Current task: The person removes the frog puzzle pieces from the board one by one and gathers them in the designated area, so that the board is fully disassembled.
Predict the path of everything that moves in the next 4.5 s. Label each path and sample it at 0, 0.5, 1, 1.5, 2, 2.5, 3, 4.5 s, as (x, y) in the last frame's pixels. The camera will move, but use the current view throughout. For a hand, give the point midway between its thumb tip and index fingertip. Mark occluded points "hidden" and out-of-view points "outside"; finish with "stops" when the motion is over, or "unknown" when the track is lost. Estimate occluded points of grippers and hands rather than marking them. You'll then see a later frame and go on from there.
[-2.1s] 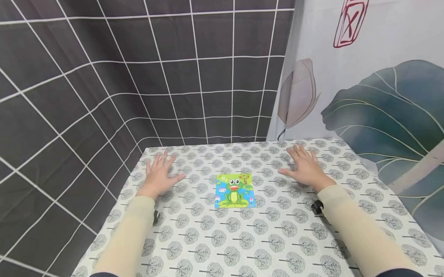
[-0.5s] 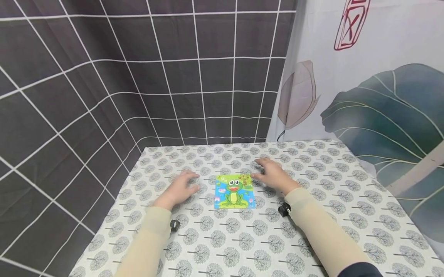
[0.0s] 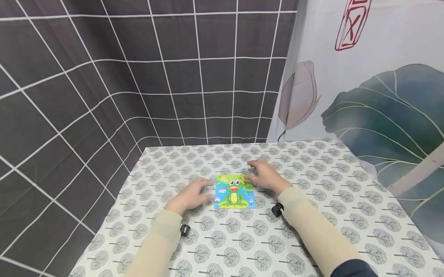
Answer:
left hand: (216, 191) (227, 197) stops
right hand: (249, 170) (241, 175) (232, 181) (229, 182) (229, 182) (230, 184) (228, 183) (230, 180)

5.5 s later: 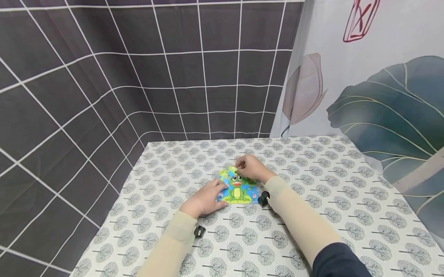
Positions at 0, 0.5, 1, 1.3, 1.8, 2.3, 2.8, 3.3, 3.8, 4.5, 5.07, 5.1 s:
green and blue corner puzzle piece: (232, 172) (245, 171) (254, 172) (260, 172) (264, 175) stops
right hand: (239, 172) (251, 170) (260, 171) (266, 170) (272, 173) (272, 173) (272, 170) (258, 173) (242, 177) stops

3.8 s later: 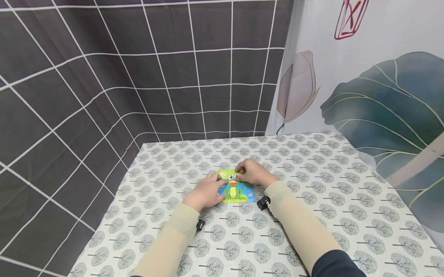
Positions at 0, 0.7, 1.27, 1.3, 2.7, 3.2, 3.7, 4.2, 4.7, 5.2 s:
frog eyes puzzle piece: (232, 175) (233, 175) (234, 175) (234, 175) (248, 171) (264, 167) (276, 170) (278, 173) stops
right hand: (238, 176) (238, 179) (239, 177) (239, 177) (256, 171) (272, 167) (284, 169) (287, 172) (288, 172) (277, 165)

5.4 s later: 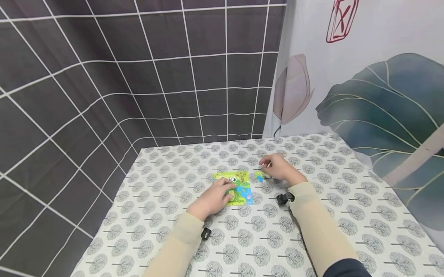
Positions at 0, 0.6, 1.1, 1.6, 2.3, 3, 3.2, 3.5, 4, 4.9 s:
green patterned corner puzzle piece: (243, 177) (243, 177) (243, 176) (242, 175) (242, 175) (246, 172) (255, 170) (267, 169) (288, 171) (294, 173)
right hand: (265, 168) (248, 178) (247, 180) (246, 177) (247, 173) (253, 167) (261, 165) (274, 164) (295, 166) (301, 169)

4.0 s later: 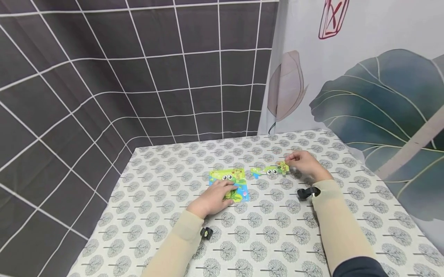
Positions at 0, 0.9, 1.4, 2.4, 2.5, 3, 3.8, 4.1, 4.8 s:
right hand: (290, 163) (295, 166) (295, 165) (249, 172) (243, 173) (228, 181) (223, 187) (223, 187) (225, 184)

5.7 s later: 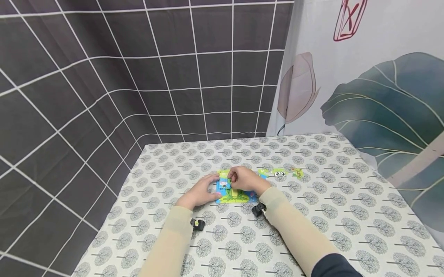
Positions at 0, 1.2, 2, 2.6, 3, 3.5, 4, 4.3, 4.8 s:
blue puzzle piece with pink flower: (225, 184) (249, 183) (262, 185) (263, 186) (263, 185) (263, 185) (262, 185) (262, 185) hidden
right hand: (234, 184) (259, 183) (272, 187) (274, 187) (274, 187) (274, 187) (270, 183) (261, 182) (243, 185)

